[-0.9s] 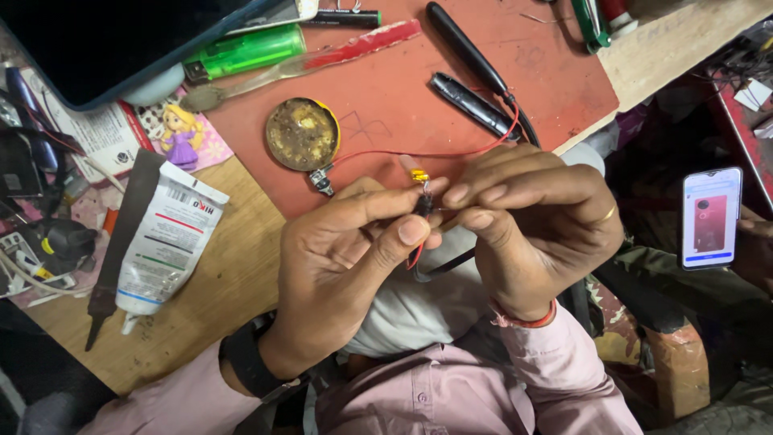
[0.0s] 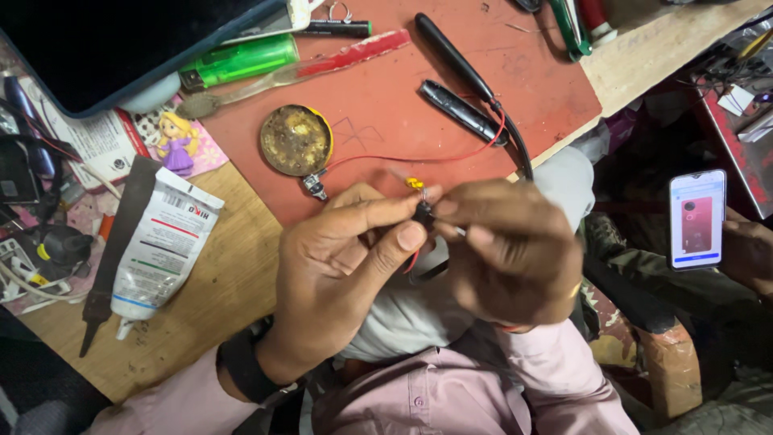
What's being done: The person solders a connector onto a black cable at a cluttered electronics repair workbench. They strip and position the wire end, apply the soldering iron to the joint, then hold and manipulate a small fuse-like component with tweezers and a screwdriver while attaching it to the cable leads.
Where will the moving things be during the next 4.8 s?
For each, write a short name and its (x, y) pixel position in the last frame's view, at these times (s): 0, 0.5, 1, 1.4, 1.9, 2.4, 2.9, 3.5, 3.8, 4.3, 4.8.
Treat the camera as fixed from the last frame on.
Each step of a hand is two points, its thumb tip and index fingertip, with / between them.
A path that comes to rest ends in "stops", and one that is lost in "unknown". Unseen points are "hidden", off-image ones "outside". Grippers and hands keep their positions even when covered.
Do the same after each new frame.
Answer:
thin metal wire: (458, 230) (464, 232) (457, 221) (444, 217) (456, 235) (460, 230) (447, 228) (457, 240) (462, 247) (468, 241) (474, 236)
left hand: (414, 237)/(425, 198) (416, 241)/(428, 201) (415, 240)/(431, 197) (413, 237)/(424, 199) (416, 239)/(428, 197) (416, 246)/(430, 205) (413, 243)/(429, 205) (411, 245)/(426, 214) stops
right hand: (454, 221)/(474, 219) (476, 233)/(515, 228) (472, 218)/(513, 209) (467, 215)/(509, 211) (446, 241)/(477, 241) (482, 232)/(504, 217) (475, 217)/(515, 203) (463, 219)/(488, 215) (449, 247)/(480, 243) (455, 264)/(468, 267) (484, 244)/(511, 230)

